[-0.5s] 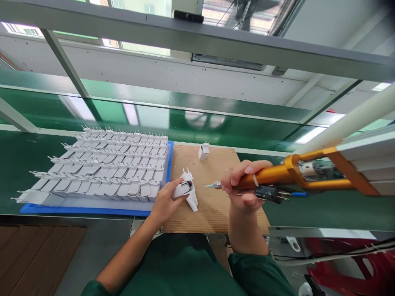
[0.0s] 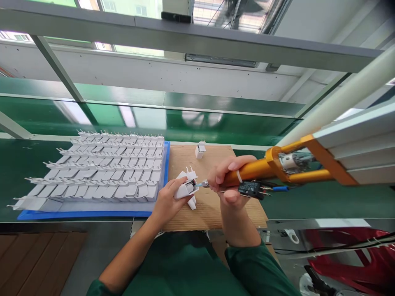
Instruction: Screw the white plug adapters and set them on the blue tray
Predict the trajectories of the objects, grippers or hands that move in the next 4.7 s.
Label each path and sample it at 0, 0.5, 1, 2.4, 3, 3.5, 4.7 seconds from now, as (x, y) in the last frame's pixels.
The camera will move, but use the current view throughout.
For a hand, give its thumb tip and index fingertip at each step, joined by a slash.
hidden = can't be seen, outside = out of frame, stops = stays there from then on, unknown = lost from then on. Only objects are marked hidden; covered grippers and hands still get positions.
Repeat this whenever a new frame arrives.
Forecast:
white plug adapter: (186, 187) (187, 188) (186, 188) (192, 191) (193, 192) (193, 191) (189, 191)
orange hanging dispenser tool: (267, 168) (264, 168) (263, 169) (267, 170) (270, 172) (273, 172) (275, 172)
left hand: (190, 194)/(188, 179) (191, 194)/(188, 179) (190, 194)/(188, 179) (201, 200)/(195, 189) (203, 202)/(197, 189) (203, 201)/(198, 189) (197, 200)/(193, 188)
right hand: (225, 197)/(234, 170) (225, 195)/(233, 170) (224, 196)/(231, 171) (225, 206)/(229, 174) (228, 202)/(229, 176) (229, 203)/(231, 177) (241, 211)/(235, 176)

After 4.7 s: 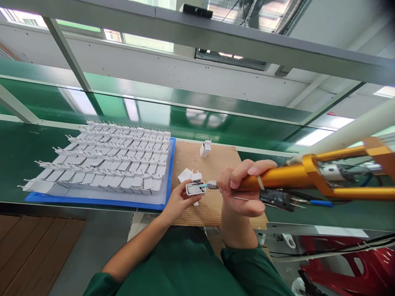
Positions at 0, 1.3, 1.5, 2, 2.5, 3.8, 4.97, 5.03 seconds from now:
white plug adapter: (194, 188) (185, 184) (187, 187) (181, 193) (178, 195) (40, 204) (43, 192) (48, 190)
orange hanging dispenser tool: (299, 174) (270, 122) stops
left hand: (203, 197)/(199, 185) (191, 193)/(186, 174) (190, 196)/(186, 172) (181, 192)/(184, 174) (178, 194)/(180, 180) (69, 193)/(51, 200) (75, 191)/(67, 190) (76, 191)/(68, 191)
right hand: (259, 210)/(252, 175) (199, 186)/(195, 182) (206, 176)/(203, 171) (193, 185)/(190, 177) (193, 193)/(188, 187) (188, 189)/(185, 180) (196, 187)/(193, 180) (197, 186)/(195, 179)

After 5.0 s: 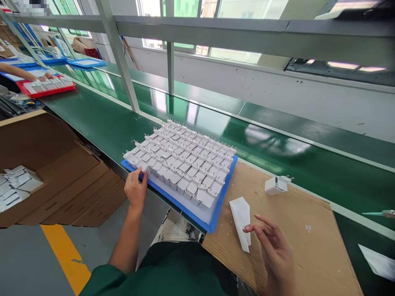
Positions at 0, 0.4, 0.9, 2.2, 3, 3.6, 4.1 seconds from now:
white plug adapter: (139, 165) (147, 167) stops
white plug adapter: (276, 186) (278, 185) (274, 182) (240, 213) (232, 212) (239, 216) (248, 223)
orange hanging dispenser tool: (389, 214) (389, 214) (389, 214) (389, 214) outside hidden hidden
left hand: (147, 171)/(142, 167) (147, 174)/(139, 167) (201, 210)/(204, 201) (231, 221)/(238, 207) (240, 226)/(233, 199) (246, 231)/(245, 202) (250, 233)/(259, 206)
right hand: (258, 229)/(256, 218) (272, 192)/(294, 180) (267, 188)/(292, 170) (240, 219)/(253, 201) (393, 220)/outside outside outside

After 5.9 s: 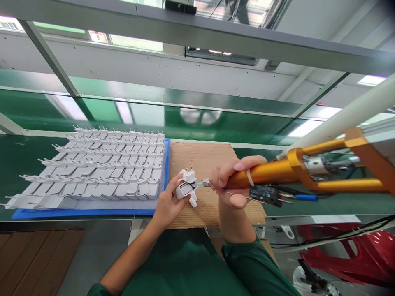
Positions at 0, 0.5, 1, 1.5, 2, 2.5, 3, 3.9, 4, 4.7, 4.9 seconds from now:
orange hanging dispenser tool: hidden hidden hidden hidden hidden hidden hidden (273, 151) (271, 145) (247, 119) (247, 119)
left hand: (189, 195)/(183, 175) (198, 198)/(189, 177) (200, 197)/(192, 175) (199, 197)/(193, 176) (199, 197)/(192, 176) (198, 197)/(191, 177) (198, 196)/(191, 176) (186, 203)/(178, 177) (186, 204)/(178, 177) (185, 199)/(174, 175) (185, 198)/(174, 176)
right hand: (237, 208)/(239, 171) (233, 221)/(237, 175) (233, 210)/(236, 176) (233, 208)/(237, 177) (234, 206)/(239, 177) (234, 203)/(237, 176) (234, 201)/(238, 174) (251, 157)/(257, 149) (248, 153)/(261, 142) (204, 187)/(199, 181) (191, 191)/(184, 184)

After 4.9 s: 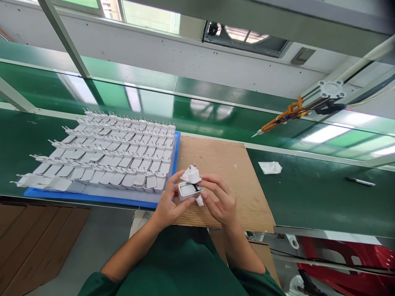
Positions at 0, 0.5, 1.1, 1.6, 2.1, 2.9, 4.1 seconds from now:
white plug adapter: (189, 189) (186, 190) (185, 200) (182, 203) (176, 212) (128, 216) (84, 192)
left hand: (194, 198)/(184, 172) (191, 199)/(180, 170) (183, 200)/(183, 173) (179, 202)/(182, 176) (173, 213)/(174, 197) (118, 223)/(120, 212) (94, 195)/(89, 188)
right hand: (202, 192)/(196, 184) (201, 193)/(194, 188) (194, 190)/(192, 178) (195, 197)/(191, 189) (194, 209)/(187, 188) (142, 220)/(126, 204) (148, 206)/(138, 201)

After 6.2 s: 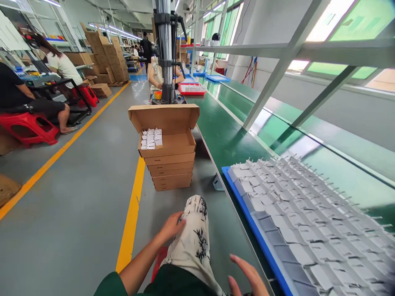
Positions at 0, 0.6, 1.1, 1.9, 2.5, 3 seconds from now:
bunch of white plug adapters: (158, 137) (158, 137) (160, 137) (160, 140) (159, 141) (167, 134)
left hand: (186, 221)/(186, 214) (192, 216)/(193, 208) (185, 218)/(188, 208) (184, 220)/(185, 211) (184, 220)/(186, 212) (183, 210)/(185, 206)

